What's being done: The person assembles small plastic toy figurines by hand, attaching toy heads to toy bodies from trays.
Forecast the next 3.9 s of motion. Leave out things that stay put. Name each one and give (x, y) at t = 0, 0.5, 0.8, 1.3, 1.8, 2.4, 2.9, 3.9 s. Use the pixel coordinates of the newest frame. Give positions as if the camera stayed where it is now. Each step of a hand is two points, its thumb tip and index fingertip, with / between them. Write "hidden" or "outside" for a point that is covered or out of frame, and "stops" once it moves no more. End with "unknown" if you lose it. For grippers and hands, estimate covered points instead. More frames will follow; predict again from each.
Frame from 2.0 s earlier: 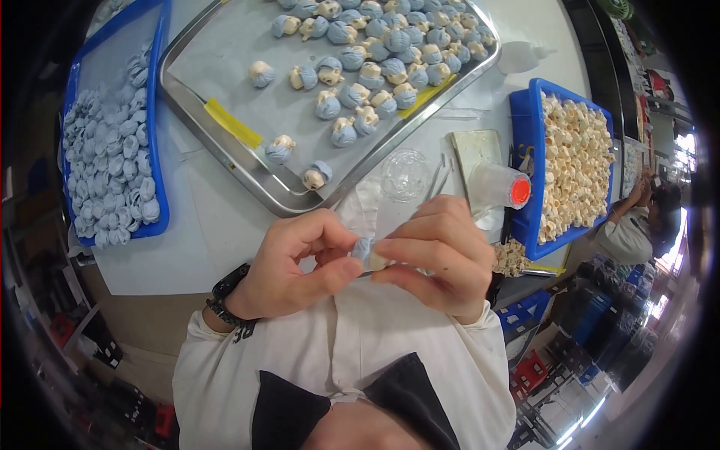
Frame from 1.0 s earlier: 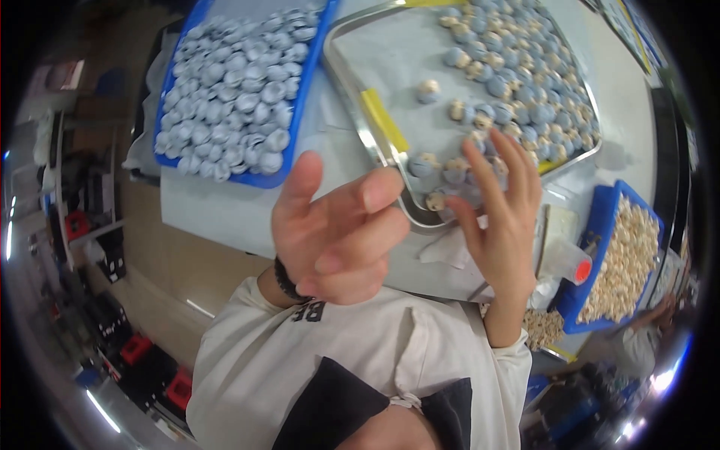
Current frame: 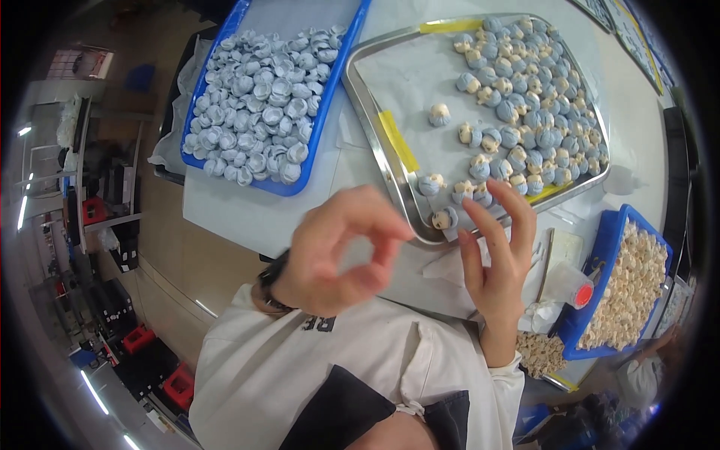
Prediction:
left hand: (355, 273)/(400, 233) (318, 24)/(300, 8) (360, 18)/(349, 17) (350, 37)/(346, 24) (344, 39)/(338, 25) (175, 87)/(208, 91) (199, 158)/(222, 160) (202, 167)/(230, 165)
right hand: (468, 232)/(471, 205) (459, 235)/(466, 209) (459, 239)/(466, 210) (454, 242)/(462, 212) (455, 241)/(463, 212) (297, 87)/(314, 33) (259, 87)/(289, 49) (278, 86)/(280, 60)

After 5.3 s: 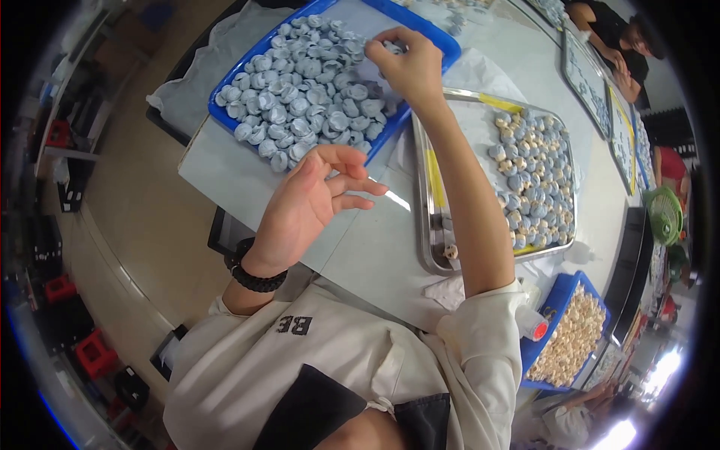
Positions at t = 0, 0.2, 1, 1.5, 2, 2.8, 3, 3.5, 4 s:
handful of light blue plastic shells: (394, 48) (422, 99) (411, 210) (479, 267) (490, 253) (393, 200) (406, 192) (417, 193) (417, 193)
left hand: (302, 156)/(358, 157) (239, 162)/(297, 146) (253, 163)/(314, 154) (312, 200)/(328, 181) (185, 128)/(198, 118) (296, 164)/(312, 190) (337, 157)/(373, 173) (391, 187)/(432, 187) (432, 199)/(457, 199)
right hand: (368, 53)/(378, 44) (388, 99)/(401, 82) (394, 205)/(402, 189) (485, 281)/(473, 258) (509, 285)/(499, 277) (377, 251)/(378, 231) (382, 231)/(387, 209) (415, 255)/(423, 221) (457, 245)/(472, 223)

